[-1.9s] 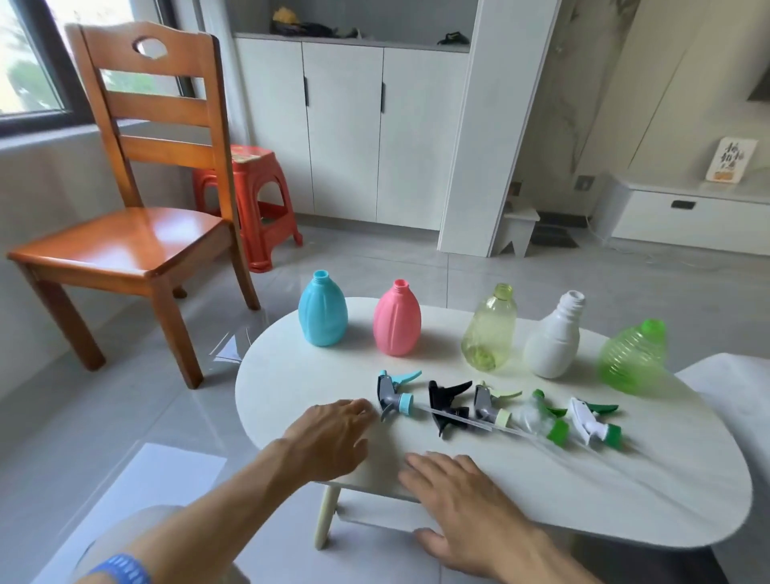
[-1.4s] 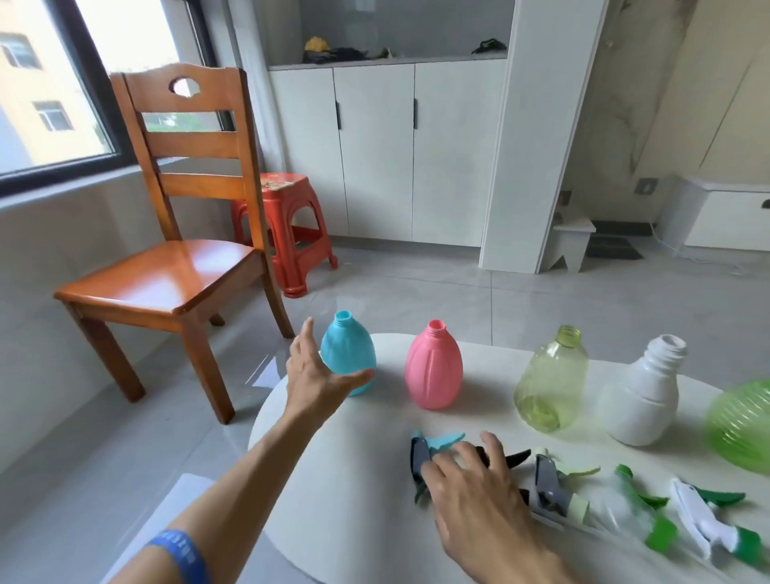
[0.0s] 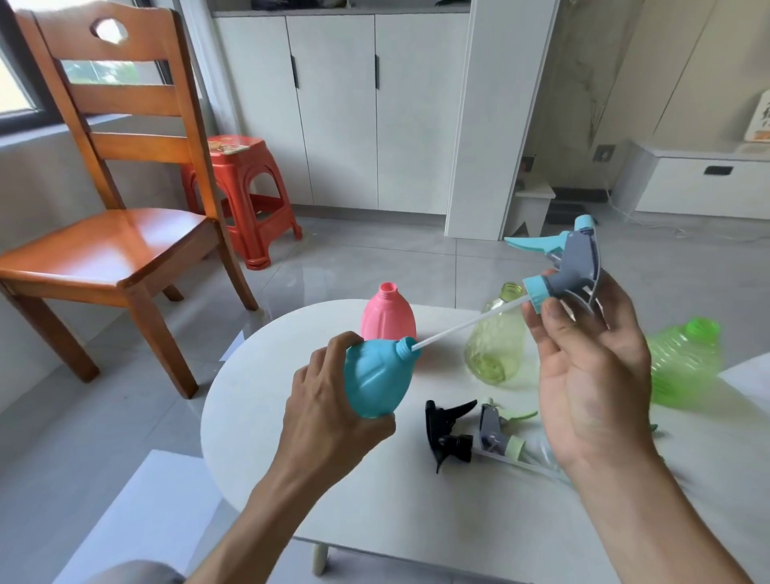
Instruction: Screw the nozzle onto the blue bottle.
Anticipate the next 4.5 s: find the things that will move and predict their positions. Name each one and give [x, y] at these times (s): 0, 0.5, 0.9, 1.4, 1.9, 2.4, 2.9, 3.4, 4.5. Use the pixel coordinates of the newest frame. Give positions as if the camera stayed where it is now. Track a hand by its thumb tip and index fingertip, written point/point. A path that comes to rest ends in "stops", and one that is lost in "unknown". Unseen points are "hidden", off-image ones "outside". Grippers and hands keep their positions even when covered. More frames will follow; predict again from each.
blue plastic bottle: [378, 376] [391, 379] [395, 378] [408, 396] [411, 387] [411, 418] [416, 407] [417, 401] [428, 429]
gray and blue spray nozzle: [574, 261] [534, 276] [458, 303] [452, 292] [467, 308] [453, 295] [461, 306] [454, 291] [470, 290]
left hand: [391, 418]/[365, 346] [407, 424]/[379, 346] [414, 426]/[385, 343] [437, 439]/[404, 360] [444, 433]/[408, 356] [433, 443]/[430, 375] [447, 438]/[422, 365] [450, 424]/[416, 357] [417, 440]/[454, 420]
right hand: [539, 311]/[571, 271] [503, 326]/[522, 292] [440, 355]/[450, 307] [444, 347]/[446, 302] [436, 345]/[464, 311] [456, 353]/[454, 304] [439, 342]/[462, 320] [436, 339]/[462, 329] [460, 335]/[442, 317]

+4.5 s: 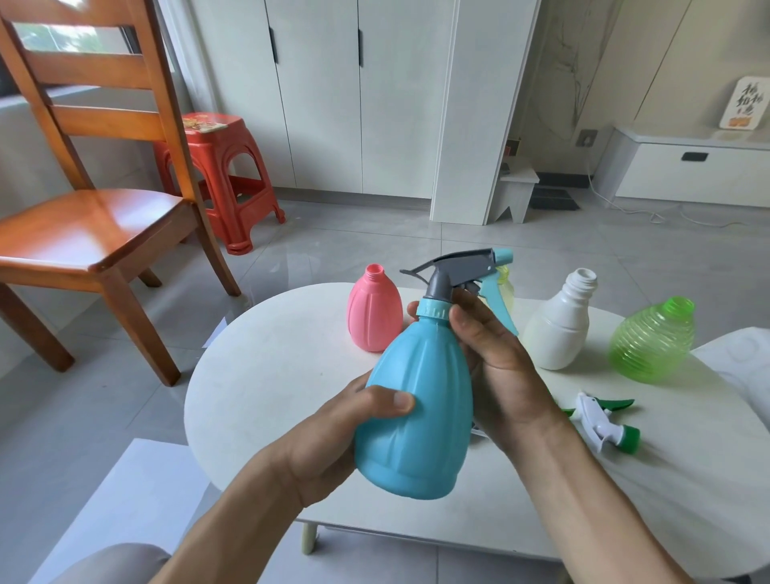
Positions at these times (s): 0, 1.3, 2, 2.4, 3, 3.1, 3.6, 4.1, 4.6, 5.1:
blue plastic bottle: [417, 407] [407, 386] [416, 384] [420, 384] [412, 387] [412, 386] [414, 388] [411, 401] [420, 398] [366, 354]
gray and blue spray nozzle: [458, 270] [436, 282] [477, 279] [480, 274] [466, 279] [467, 279] [468, 281] [451, 282] [457, 279] [366, 269]
left hand: [407, 418]/[443, 397] [437, 409]/[413, 342] [433, 417]/[410, 345] [432, 414]/[428, 352] [435, 431]/[422, 355] [434, 429]/[416, 351] [437, 436]/[410, 351] [424, 452]/[432, 365] [436, 443]/[441, 351] [402, 391]/[357, 323]
right hand: [449, 314]/[431, 296] [434, 313]/[411, 319] [455, 308]/[436, 309] [467, 306]/[442, 306] [454, 315]/[431, 315] [450, 314]/[428, 315] [457, 316]/[430, 311] [449, 322]/[414, 313] [444, 324]/[424, 322] [385, 350]/[398, 313]

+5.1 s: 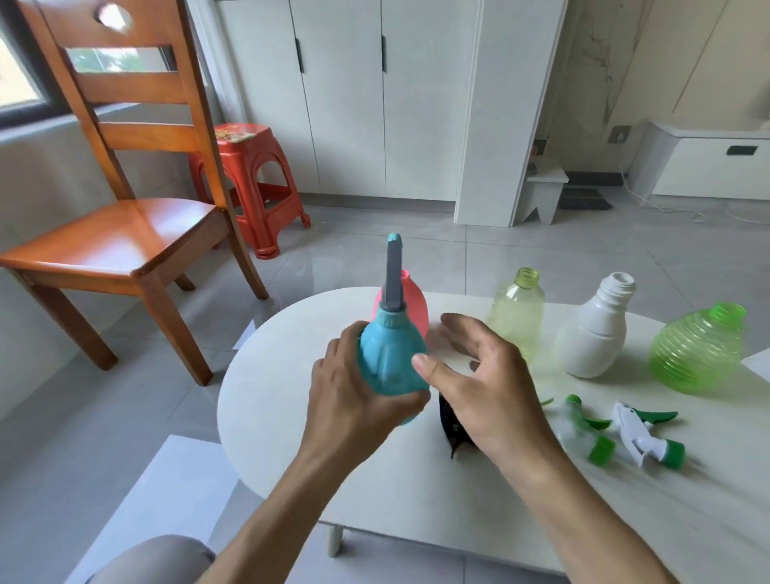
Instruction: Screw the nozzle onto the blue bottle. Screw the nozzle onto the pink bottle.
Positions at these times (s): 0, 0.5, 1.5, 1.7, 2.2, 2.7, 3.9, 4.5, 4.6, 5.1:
blue plastic bottle: [392, 359] [332, 313] stops
gray and blue spray nozzle: [393, 275] [327, 252] [325, 245] stops
pink plastic bottle: [410, 308] [410, 308] [410, 308] [410, 308] [422, 310] [425, 359] [442, 396] [457, 385] [454, 379] [458, 398]
black spray nozzle: [452, 429] [452, 429] [452, 429] [461, 409] [605, 261] [659, 246] [469, 296] [489, 307] [496, 317] [507, 326]
left hand: [428, 397]/[383, 328] [351, 333]/[320, 287] [401, 325]/[381, 275] [427, 320]/[380, 264] [442, 329]/[401, 287] [437, 408]/[418, 330] [474, 428]/[461, 337] [485, 420]/[459, 335] [478, 417]/[452, 338] [469, 450]/[447, 370]
right hand: [412, 355]/[424, 318] [448, 355]/[454, 333] [475, 425]/[469, 413] [470, 413]/[467, 403] [589, 302]/[571, 286] [620, 276]/[606, 269] [478, 334]/[455, 327] [464, 331]/[460, 332] [462, 337]/[459, 338] [463, 343]/[474, 344]

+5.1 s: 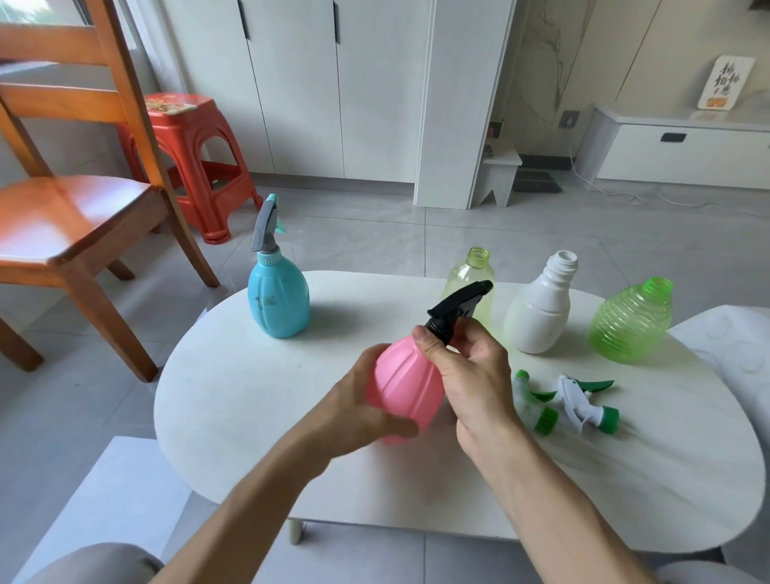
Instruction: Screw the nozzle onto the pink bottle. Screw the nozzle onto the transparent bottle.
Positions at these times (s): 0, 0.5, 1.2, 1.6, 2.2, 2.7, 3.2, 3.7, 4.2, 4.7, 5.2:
pink plastic bottle: [407, 383] [405, 346] [411, 344] [408, 357] [400, 384] [408, 378] [416, 401] [415, 391] [387, 334] [374, 300] [372, 298]
black spray nozzle: [455, 307] [486, 263] [496, 262] [480, 266] [432, 275] [443, 270] [439, 283] [445, 277] [395, 252] [370, 235] [371, 233]
left hand: [422, 433]/[401, 354] [363, 330]/[377, 341] [382, 323]/[407, 333] [398, 362]/[398, 317] [427, 414]/[419, 341] [436, 411]/[423, 320] [430, 424]/[438, 349] [439, 422]/[435, 320] [412, 354]/[381, 279] [392, 312]/[369, 260] [389, 337]/[352, 289]
right hand: [415, 326]/[426, 326] [454, 296]/[444, 283] [468, 291]/[455, 280] [455, 300]/[438, 289] [426, 314]/[401, 309] [424, 312]/[409, 313] [425, 314]/[399, 312] [424, 311]/[409, 315] [408, 328]/[418, 294] [431, 343]/[433, 319] [505, 348]/[505, 333]

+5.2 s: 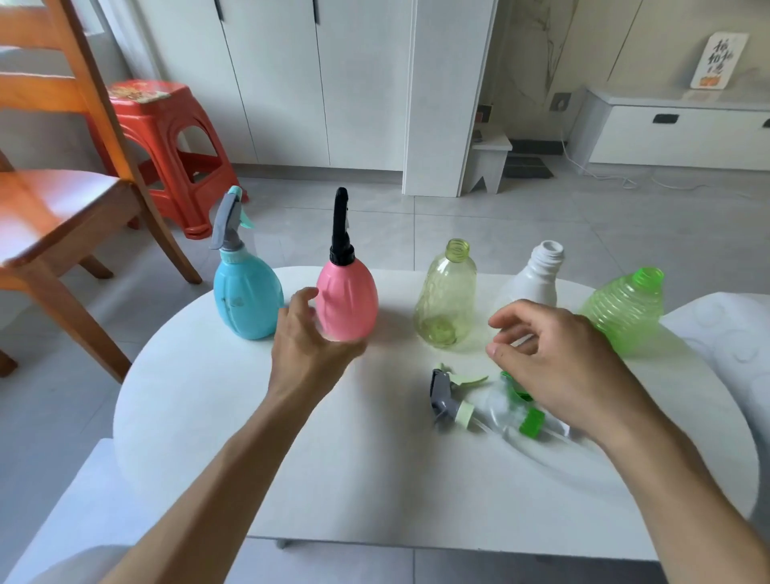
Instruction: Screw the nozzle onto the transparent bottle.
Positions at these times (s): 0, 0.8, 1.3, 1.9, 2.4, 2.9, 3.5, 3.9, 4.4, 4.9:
transparent yellow-green bottle: [446, 299] [446, 299] [453, 295] [376, 375] [390, 367] [399, 373] [403, 370] [406, 377] [405, 398] [402, 441]
gray and pale green spray nozzle: [445, 396] [541, 285] [715, 230] [668, 240] [529, 260] [469, 282] [471, 283] [460, 290] [470, 293] [462, 301]
left hand: [364, 339]/[323, 287] [404, 304]/[393, 267] [480, 301]/[444, 261] [396, 407]/[375, 331] [415, 403]/[392, 325] [427, 408]/[399, 328] [431, 405]/[403, 325] [436, 415]/[410, 333] [445, 419]/[418, 333] [458, 438]/[427, 390]
right hand: [485, 349]/[485, 333] [537, 304]/[557, 277] [671, 253]/[694, 234] [653, 250]/[656, 252] [508, 299]/[520, 270] [462, 326]/[464, 289] [457, 328]/[467, 286] [460, 337]/[460, 294] [448, 334]/[464, 308] [435, 337]/[465, 319]

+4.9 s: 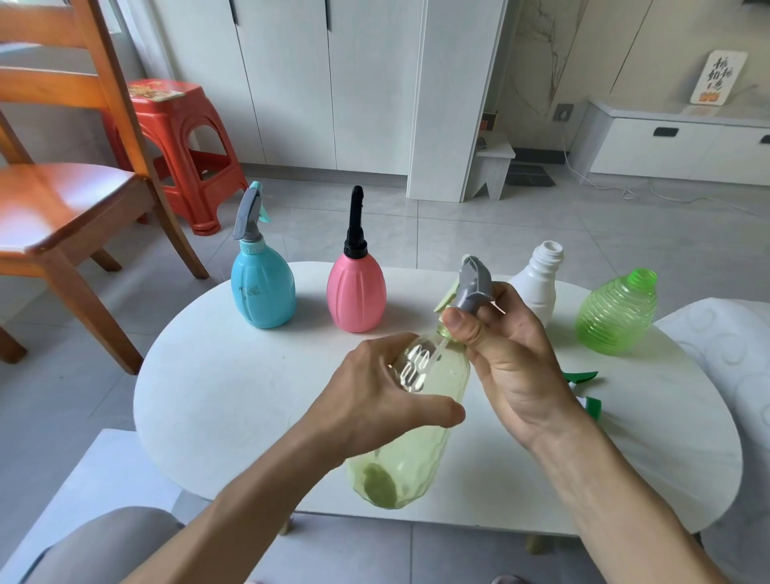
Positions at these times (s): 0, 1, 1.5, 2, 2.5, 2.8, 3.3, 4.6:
transparent yellow-green bottle: [411, 415] [407, 371] [400, 394] [411, 353] [415, 378] [410, 372] [416, 357] [419, 383]
gray and pale green spray nozzle: [470, 287] [473, 278] [454, 282] [461, 288] [466, 296] [468, 297] [472, 275] [492, 274]
left hand: [463, 412]/[434, 372] [444, 388]/[415, 319] [442, 391]/[416, 329] [427, 377]/[396, 321] [433, 412]/[425, 337] [433, 411]/[401, 335] [435, 392]/[402, 326] [455, 413]/[435, 330]
right hand: [444, 320]/[472, 306] [458, 305]/[460, 298] [449, 314]/[443, 299] [439, 305]/[429, 298] [435, 321]/[433, 323] [433, 323]/[439, 317] [447, 305]/[436, 303] [467, 305]/[449, 303]

